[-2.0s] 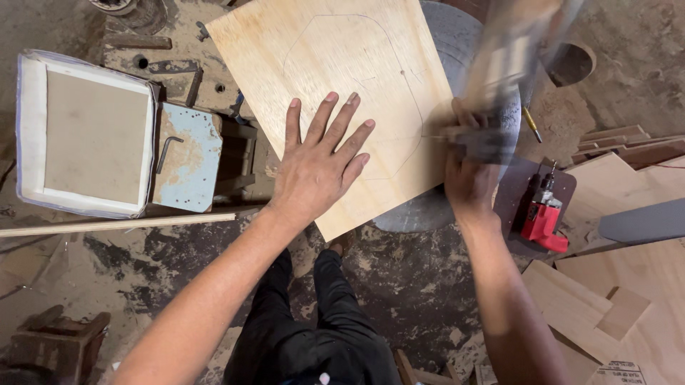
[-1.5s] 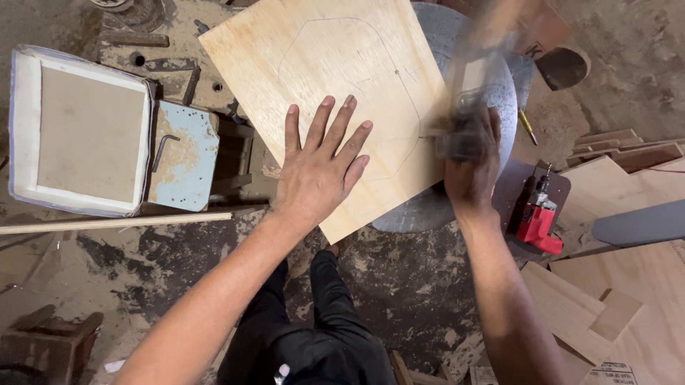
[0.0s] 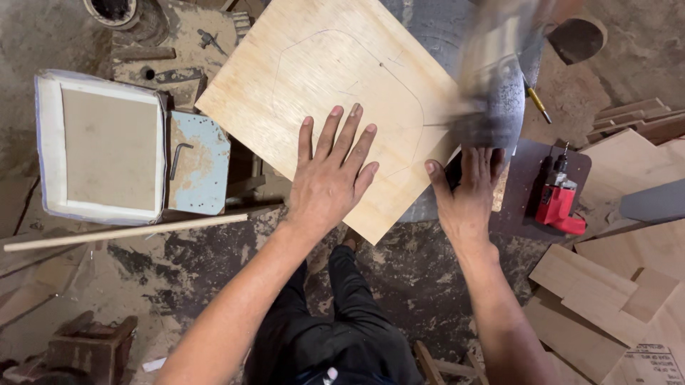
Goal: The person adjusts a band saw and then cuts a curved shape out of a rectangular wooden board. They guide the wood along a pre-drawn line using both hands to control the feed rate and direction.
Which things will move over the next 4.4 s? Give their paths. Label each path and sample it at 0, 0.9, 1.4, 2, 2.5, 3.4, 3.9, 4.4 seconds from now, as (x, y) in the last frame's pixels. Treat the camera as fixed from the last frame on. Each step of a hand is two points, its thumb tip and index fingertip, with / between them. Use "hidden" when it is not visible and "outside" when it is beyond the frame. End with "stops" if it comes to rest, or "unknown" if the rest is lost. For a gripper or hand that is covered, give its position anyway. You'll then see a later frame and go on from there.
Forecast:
left hand: (377, 166)/(371, 127) (381, 165)/(373, 124) (382, 161)/(373, 122) (381, 161)/(371, 122) (380, 158)/(372, 121) (382, 154)/(374, 117) (385, 152)/(378, 113) (387, 151)/(379, 112)

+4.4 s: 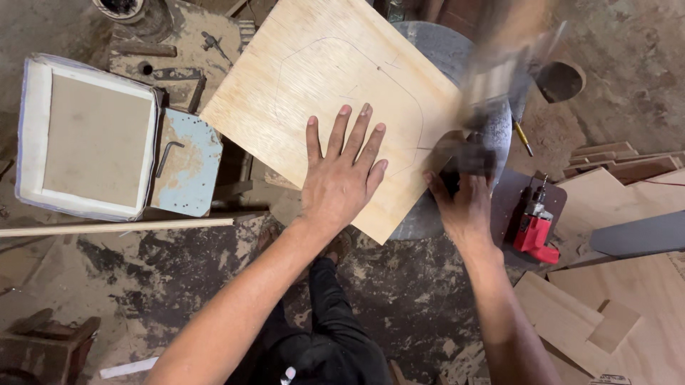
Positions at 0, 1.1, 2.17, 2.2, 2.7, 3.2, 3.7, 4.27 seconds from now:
rectangular plywood board with drawn outline: (344, 114) (341, 108) (342, 109) (341, 108) (341, 127) (337, 146) (337, 160) (330, 159)
left hand: (385, 164)/(379, 126) (387, 161)/(384, 122) (307, 86)/(280, 37) (294, 78)/(260, 23) (279, 110)/(219, 55) (268, 148)/(240, 121) (259, 182)/(254, 168) (254, 182)/(252, 168)
right hand: (426, 176)/(459, 144) (427, 177)/(466, 140) (412, 183)/(449, 146) (413, 183)/(450, 145) (415, 187)/(440, 156) (425, 188)/(442, 160) (429, 178)/(441, 152) (423, 174)/(429, 178)

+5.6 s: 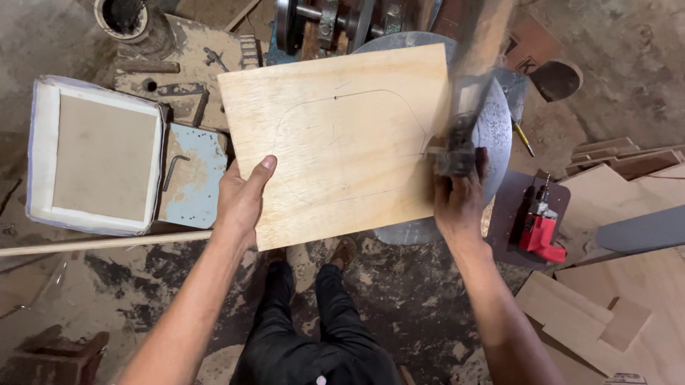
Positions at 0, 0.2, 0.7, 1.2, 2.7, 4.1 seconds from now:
left hand: (273, 160)/(271, 152) (274, 157)/(272, 150) (274, 155)/(275, 146) (276, 159)/(274, 151) (278, 185)/(263, 171) (284, 148)/(247, 142)
right hand: (440, 170)/(442, 151) (441, 170)/(445, 152) (444, 171)/(450, 150) (449, 163)/(453, 136) (406, 193)/(444, 162) (402, 196)/(442, 163)

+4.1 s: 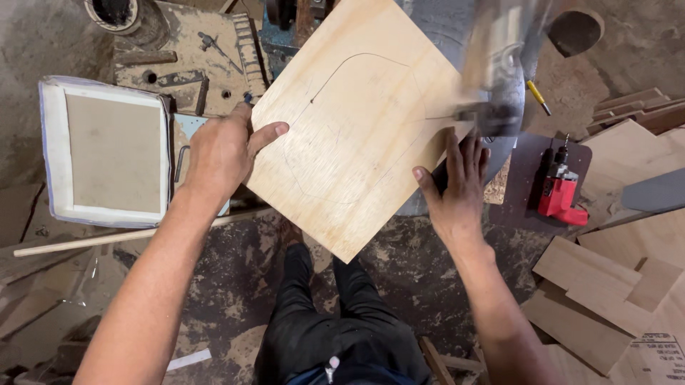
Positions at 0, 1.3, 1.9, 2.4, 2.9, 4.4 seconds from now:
rectangular plywood board with drawn outline: (354, 130) (362, 139) (366, 140) (366, 139) (362, 136) (362, 128)
left hand: (289, 131)/(252, 130) (294, 160)/(275, 156) (300, 171)/(284, 169) (298, 173)/(292, 168) (295, 173)/(297, 161) (299, 167)/(299, 154)
right hand: (415, 170)/(454, 131) (440, 142)/(457, 112) (446, 125)/(447, 97) (446, 117)/(452, 86) (430, 146)/(446, 115) (433, 132)/(445, 101)

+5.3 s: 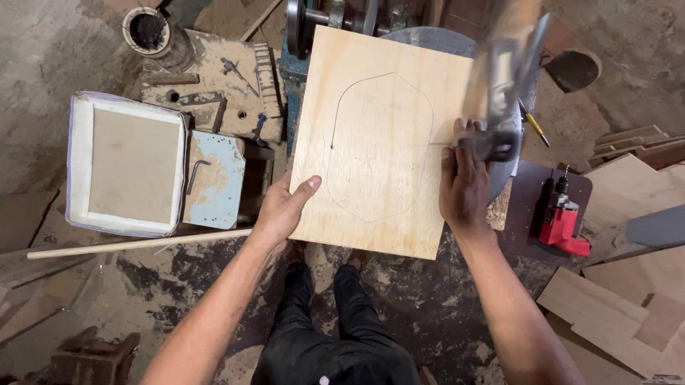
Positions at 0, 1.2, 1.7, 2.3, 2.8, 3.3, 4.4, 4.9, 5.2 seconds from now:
rectangular plywood board with drawn outline: (381, 145) (379, 139) (381, 134) (384, 129) (386, 126) (387, 125) (387, 106) stops
left hand: (317, 177)/(313, 162) (318, 173)/(316, 161) (318, 171)/(310, 156) (319, 167)/(316, 154) (321, 164)/(318, 153) (323, 161)/(320, 149) (324, 146)/(320, 135) (321, 146)/(323, 141) (321, 146)/(323, 141)
right hand: (449, 151)/(458, 124) (444, 149)/(444, 138) (461, 143)/(441, 144) (464, 136)/(468, 110) (470, 129)/(472, 103) (459, 151)/(462, 131) (445, 180)/(459, 151) (444, 177)/(457, 148) (444, 175)/(450, 158)

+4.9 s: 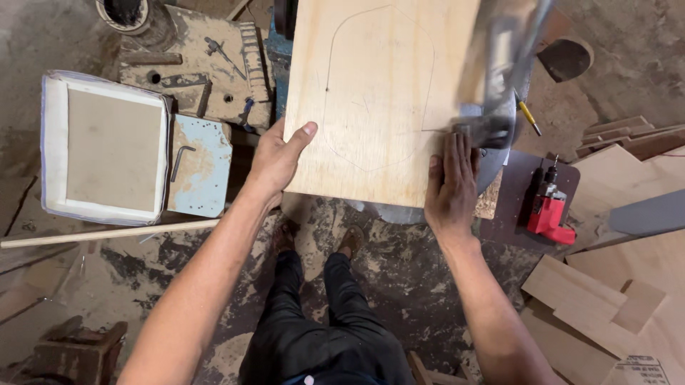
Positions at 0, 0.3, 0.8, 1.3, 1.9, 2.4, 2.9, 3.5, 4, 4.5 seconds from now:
rectangular plywood board with drawn outline: (378, 86) (379, 85) (377, 85) (376, 86) (373, 83) (368, 86) (367, 86) (353, 93) (355, 96) (352, 108)
left hand: (313, 124)/(314, 119) (312, 124)/(315, 119) (313, 129)/(309, 115) (315, 131)/(312, 119) (315, 135)/(308, 127) (314, 141)/(306, 130) (317, 145)/(311, 138) (324, 158)/(297, 148) (296, 58)/outside (291, 81)/(253, 16)
right hand: (438, 160)/(452, 130) (438, 157)/(444, 141) (442, 154)/(445, 138) (444, 151)/(453, 122) (452, 140)/(448, 117) (453, 140)/(455, 114) (454, 129)/(458, 110) (432, 133)/(457, 115) (436, 131)/(454, 111) (446, 124)/(456, 95)

